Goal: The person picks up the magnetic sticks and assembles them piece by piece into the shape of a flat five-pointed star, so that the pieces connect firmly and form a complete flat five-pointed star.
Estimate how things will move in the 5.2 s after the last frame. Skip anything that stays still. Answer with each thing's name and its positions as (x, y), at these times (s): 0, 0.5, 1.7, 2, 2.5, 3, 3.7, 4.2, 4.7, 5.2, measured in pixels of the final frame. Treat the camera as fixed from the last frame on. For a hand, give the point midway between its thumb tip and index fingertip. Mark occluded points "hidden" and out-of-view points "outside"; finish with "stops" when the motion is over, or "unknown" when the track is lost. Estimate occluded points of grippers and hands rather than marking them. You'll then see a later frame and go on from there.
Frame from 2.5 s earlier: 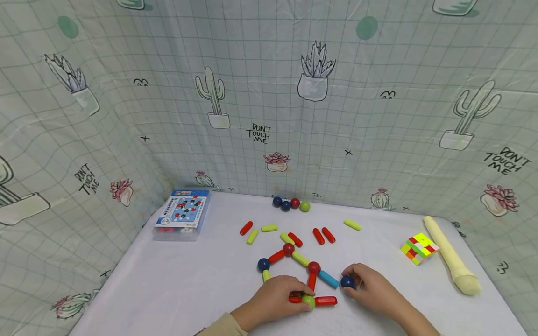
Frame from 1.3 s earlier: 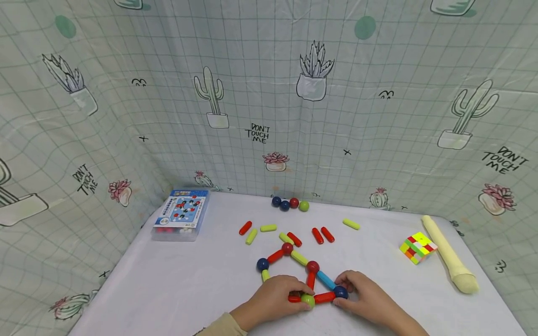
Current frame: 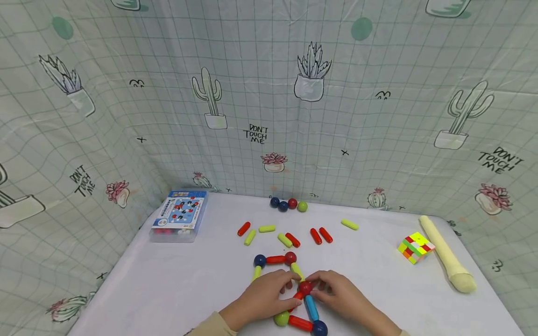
magnetic stick-and-ball frame: (284, 288) (278, 288) (272, 287) stops
dark blue magnetic ball: (319, 329) (310, 330) (297, 332) stops
red magnetic stick: (326, 235) (326, 235) (335, 253) (324, 280) (312, 290) stops
red magnetic stick: (316, 236) (316, 236) (316, 236) (316, 236) (316, 236) (316, 236) (316, 241) (314, 265) (305, 267) (305, 268)
right hand: (309, 285) (316, 275) (336, 254) (324, 278) (313, 281) (323, 242) (318, 242) (317, 264) (309, 266) (309, 266)

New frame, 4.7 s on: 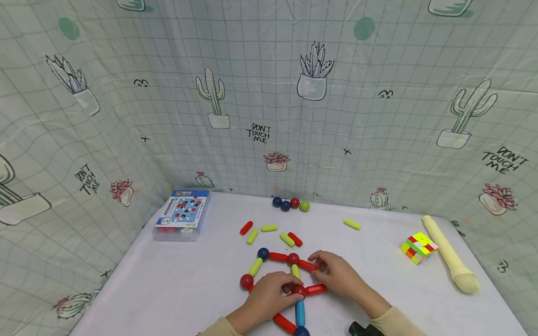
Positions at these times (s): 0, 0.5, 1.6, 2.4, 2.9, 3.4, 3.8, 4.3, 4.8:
lime green magnetic ball: (304, 206) (304, 206) (304, 206) (310, 228) (324, 256) (323, 274) stops
right hand: (311, 266) (311, 265) (307, 207) (310, 227) (323, 255) (322, 270) (322, 271) (319, 272) (318, 276)

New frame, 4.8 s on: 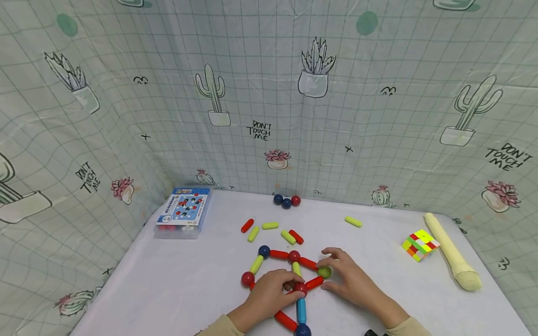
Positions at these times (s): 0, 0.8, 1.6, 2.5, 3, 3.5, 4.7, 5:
dark blue magnetic ball: (303, 330) (303, 330) (295, 331) (256, 326) (245, 311) (235, 297) stops
red magnetic stick: (314, 283) (313, 282) (314, 284) (307, 312) (283, 308) (287, 314) stops
red magnetic stick: (309, 264) (309, 264) (312, 267) (319, 299) (301, 303) stops
lime green magnetic ball: (324, 272) hidden (327, 276) (325, 320) (297, 325) stops
lime yellow magnetic stick: (353, 221) (353, 221) (353, 221) (353, 221) (353, 221) (353, 221) (344, 231) (333, 252)
left hand: (306, 287) (306, 287) (306, 289) (296, 303) (281, 290) (304, 280) (309, 282) (309, 282)
right hand: (319, 274) (317, 277) (322, 268) (314, 276) (304, 282) (316, 266) (347, 233) (334, 253)

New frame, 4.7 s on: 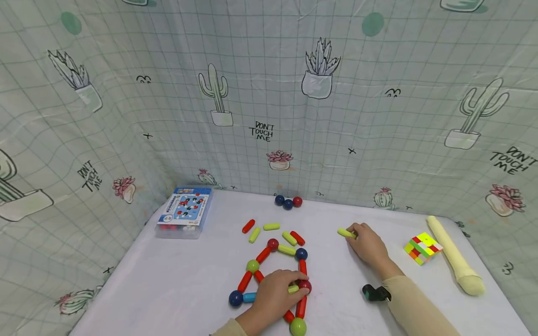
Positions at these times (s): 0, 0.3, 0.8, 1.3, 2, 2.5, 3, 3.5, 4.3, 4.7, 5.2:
lime yellow magnetic stick: (346, 233) (335, 254) (323, 285) stops
red magnetic stick: (298, 238) (298, 238) (298, 238) (298, 238) (298, 238) (298, 236) (320, 245) (331, 261) (316, 262) stops
right hand: (348, 235) (336, 255) (322, 284) (320, 266) (304, 237) (299, 235) (320, 244) (331, 260) (318, 262) (318, 263) (321, 257)

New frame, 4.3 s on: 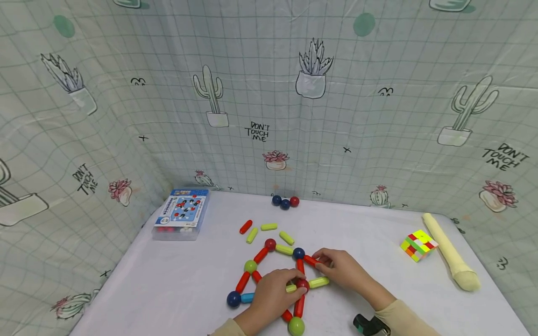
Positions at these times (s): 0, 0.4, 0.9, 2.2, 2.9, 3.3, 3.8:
red magnetic ball: (294, 202) (294, 202) (294, 202) (294, 202) (307, 209) (323, 233) (334, 260)
right hand: (315, 261) (316, 262) (318, 256) (300, 203) (306, 212) (321, 234) (330, 260)

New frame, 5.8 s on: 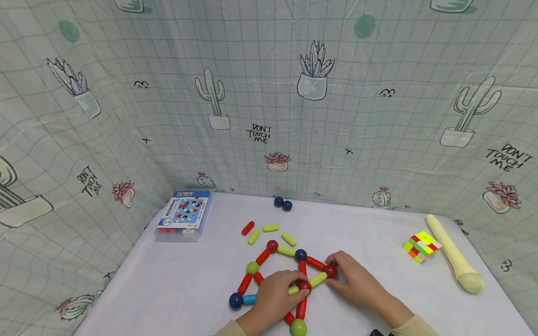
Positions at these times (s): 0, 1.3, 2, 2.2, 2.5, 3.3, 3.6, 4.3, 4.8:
magnetic stick-and-ball frame: (278, 279) (303, 287) (306, 286) (309, 287) (312, 295) (318, 295) (326, 293) stops
dark blue magnetic ball: (235, 301) (253, 276) (255, 299) (266, 321) hidden hidden hidden hidden hidden
red magnetic stick: (288, 317) hidden (297, 323) (316, 327) (347, 325) (355, 319) (362, 300) hidden hidden
red magnetic stick: (302, 307) (302, 325) (319, 326) (337, 322) (352, 304) (356, 303) (358, 298) (362, 286) (364, 278)
lime green magnetic ball: (298, 328) (288, 333) hidden hidden hidden (373, 318) (374, 308) (376, 284) (376, 285)
lime yellow magnetic stick: (318, 279) (335, 316) (343, 308) (347, 295) (345, 287) (339, 267) (331, 256) hidden hidden
red magnetic stick: (315, 263) (344, 300) (346, 293) (343, 287) (338, 279) (325, 258) (317, 253) hidden hidden
red magnetic ball: (331, 271) (356, 319) (361, 307) (357, 298) (351, 284) (337, 253) (323, 244) stops
left hand: (311, 286) (311, 300) (282, 269) (283, 281) (292, 305) (289, 280) (299, 292) (291, 275) (286, 240)
right hand: (326, 271) (327, 276) (332, 273) (330, 266) (320, 259) (340, 280) (339, 269) (312, 261) (309, 261)

